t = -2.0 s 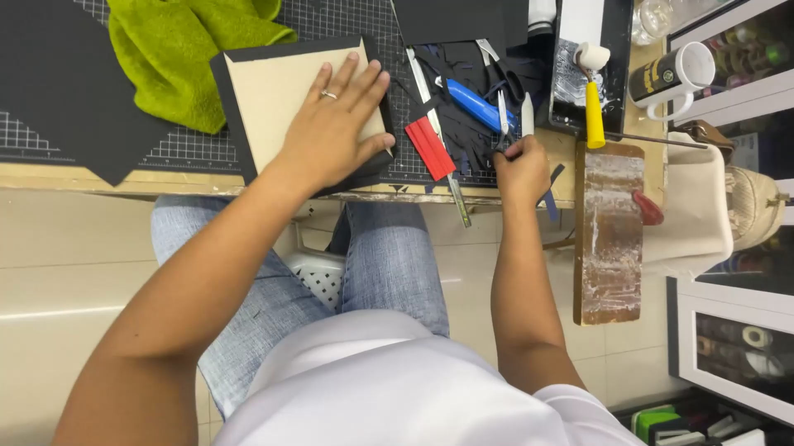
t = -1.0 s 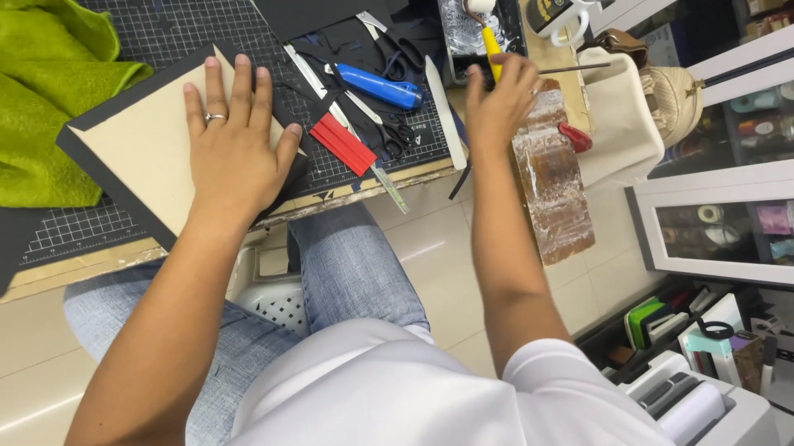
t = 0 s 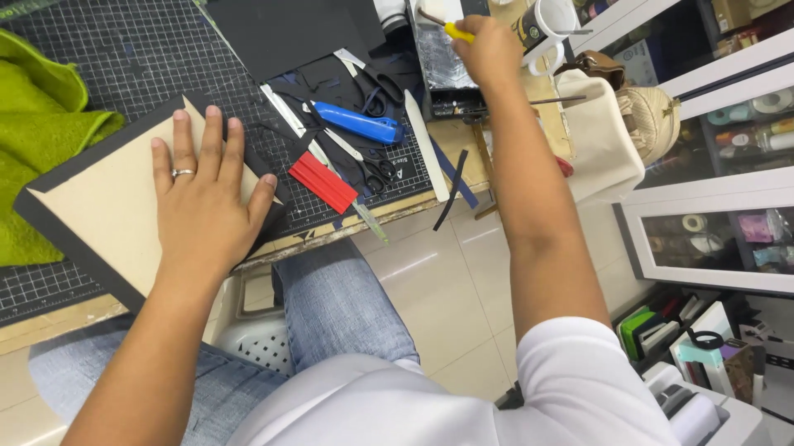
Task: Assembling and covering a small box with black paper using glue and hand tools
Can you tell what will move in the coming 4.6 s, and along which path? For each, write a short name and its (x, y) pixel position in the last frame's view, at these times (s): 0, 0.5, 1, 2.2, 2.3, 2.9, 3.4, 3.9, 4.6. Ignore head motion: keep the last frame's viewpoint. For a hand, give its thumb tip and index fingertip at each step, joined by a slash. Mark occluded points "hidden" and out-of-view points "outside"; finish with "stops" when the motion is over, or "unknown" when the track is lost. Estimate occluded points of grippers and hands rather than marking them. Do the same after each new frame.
black and beige paper-covered box: (149, 198) (149, 198) (185, 193) (203, 190) (204, 190) (198, 192) (188, 193) stops
yellow-handled glue roller: (457, 30) (477, 37) (404, 109) (234, 114) (235, 116) (272, 163) (315, 201) (303, 198) (342, 223)
left hand: (271, 179)/(234, 120) (275, 177)/(238, 119) (222, 102)/(166, 46) (123, 20)/(177, 41) (126, 24)/(174, 37) (111, 22)/(170, 37) (138, 37)/(189, 40) (167, 67)/(208, 89) (166, 73)/(196, 88)
right hand: (456, 41)/(458, 24) (476, 51)/(480, 33) (427, 143)/(425, 106) (266, 140)/(250, 105) (267, 143)/(251, 108) (305, 186)/(290, 156) (349, 224)/(336, 191) (336, 223)/(326, 187) (376, 245)/(365, 213)

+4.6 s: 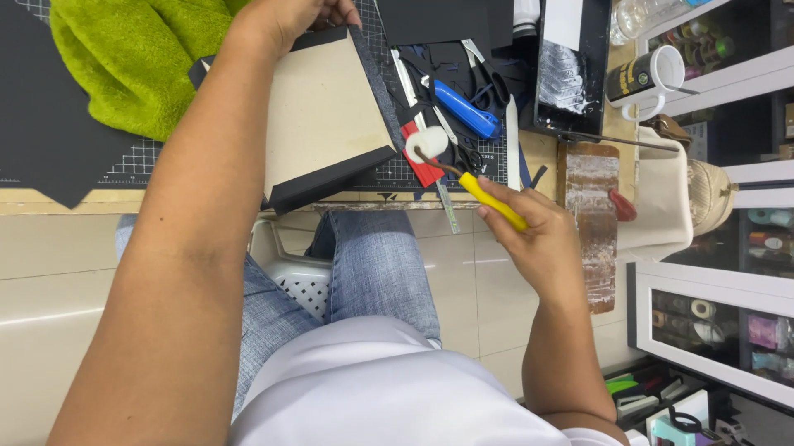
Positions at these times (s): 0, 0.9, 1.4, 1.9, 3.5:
yellow-handled glue roller: (466, 180) (460, 175) (464, 176) (548, 113) (570, 112)
red plastic squeegee: (424, 164) (424, 164) (424, 164) (424, 164) (407, 127)
right hand: (483, 211)/(483, 179) (475, 207)/(478, 173) (482, 207)/(487, 172) (543, 144)/(562, 119) (410, 138)/(412, 116)

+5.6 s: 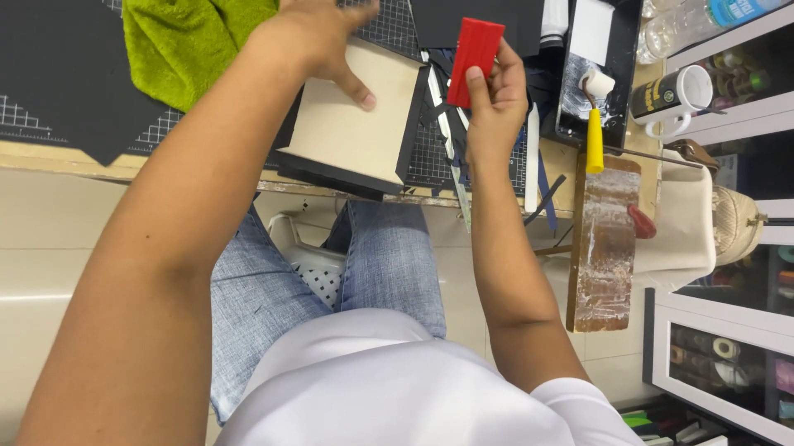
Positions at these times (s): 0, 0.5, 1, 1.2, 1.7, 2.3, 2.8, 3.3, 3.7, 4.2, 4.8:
red plastic squeegee: (475, 62) (421, 19) (316, 3) outside (221, 36) (450, 31) (384, 51) (392, 75) (370, 57) (377, 74) (362, 40)
green cloth: (192, 47) (192, 47) (211, 22) (195, 25) (188, 14) (179, 9) stops
left hand: (368, 111)/(375, 4) (380, 87)/(376, 38) (205, 69)/(198, 51) outside/(183, 39) outside (389, 67)/outside (388, 92)/(373, 35) (396, 90)/(347, 27) (370, 74)/(344, 36) (333, 45)/(342, 30) (317, 87)/(311, 75)
right hand: (475, 69)/(498, 39) (426, 13)/outside outside outside (219, 31)/outside (462, 45)/(465, 6) (421, 66)/(398, 47) (424, 88)/(404, 72) (404, 76)/(381, 50) (415, 95)/(389, 76) (398, 59)/(373, 41)

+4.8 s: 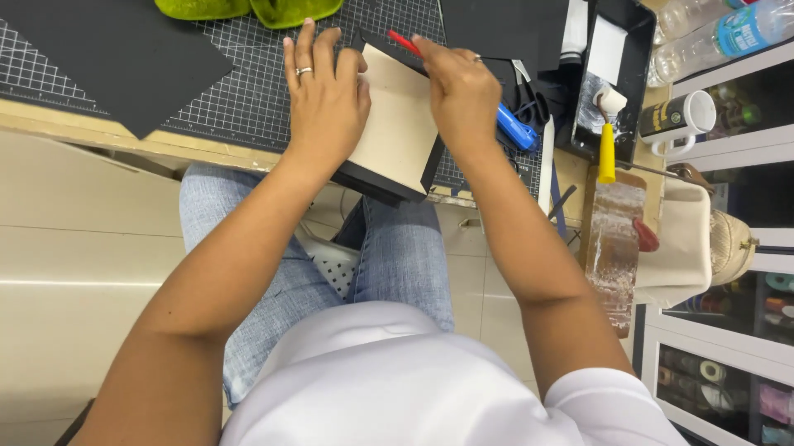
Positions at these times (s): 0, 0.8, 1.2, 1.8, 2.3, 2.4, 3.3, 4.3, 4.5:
red plastic squeegee: (406, 43) (369, 53) (365, 51) (404, 15) (378, 30) (365, 164) (445, 80) (404, 178) (401, 181)
green cloth: (248, 10) (248, 10) (248, 10) outside outside outside hidden (320, 27) (348, 28)
left hand: (358, 84)/(356, 72) (369, 86)/(349, 66) (368, 83)/(345, 63) outside/(248, 3) outside (377, 50)/(381, 18) unknown
right hand: (437, 64)/(417, 45) (403, 78)/(384, 54) (391, 71)/(374, 49) (410, 15)/outside (383, 41)/(369, 14) (343, 203)/(351, 129) (423, 89)/(435, 50) (405, 190)/(403, 139) (407, 191)/(403, 148)

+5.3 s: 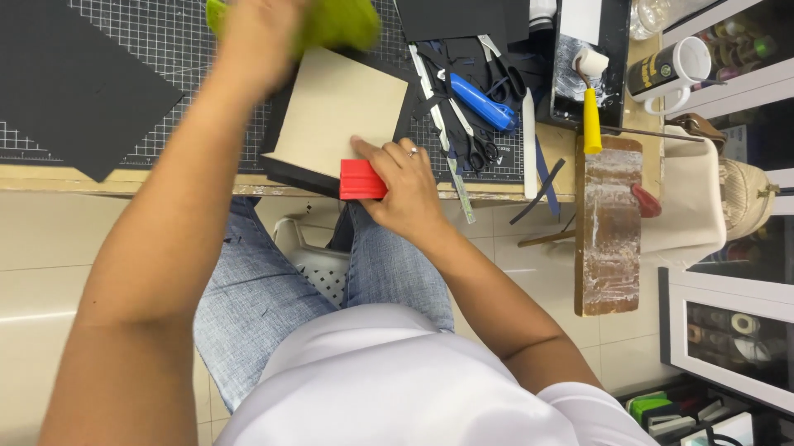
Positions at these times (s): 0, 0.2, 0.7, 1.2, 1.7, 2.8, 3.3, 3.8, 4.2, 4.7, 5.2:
black and beige paper-covered box: (337, 121) (335, 116) (306, 109) (303, 118) (302, 113) hidden hidden (305, 113) stops
red plastic squeegee: (363, 180) (391, 153) (438, 118) (393, 119) (380, 121) (381, 154) (403, 142) (382, 82) (365, 34) (356, 33) (362, 53)
green cloth: (316, 22) (238, 36) stops
right hand: (360, 192)/(354, 143) (366, 169)/(378, 116) (417, 120)/(411, 114) (409, 115)/(396, 90) (391, 127)/(377, 96) (396, 148)/(379, 128) (417, 143)/(408, 121) unknown

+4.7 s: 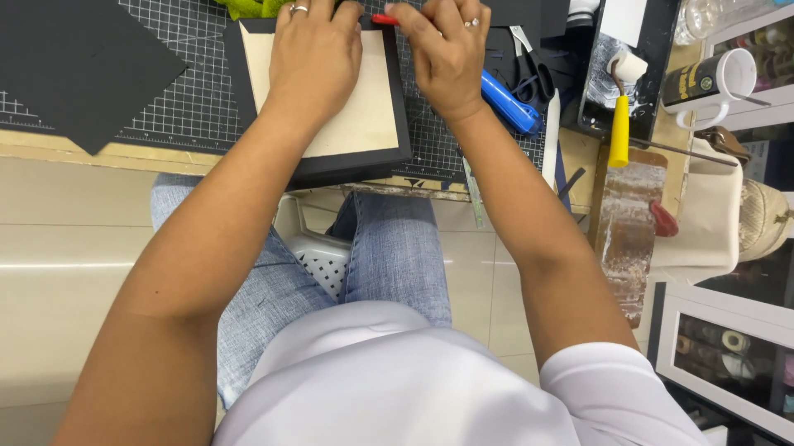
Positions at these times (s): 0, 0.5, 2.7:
red plastic squeegee: (386, 20) (390, 42) (419, 153)
left hand: (358, 30)/(358, 12) (360, 30)/(358, 14) (350, 30)/(349, 36)
right hand: (422, 24)/(393, 14) (422, 34)/(393, 30) (432, 146)/(417, 133)

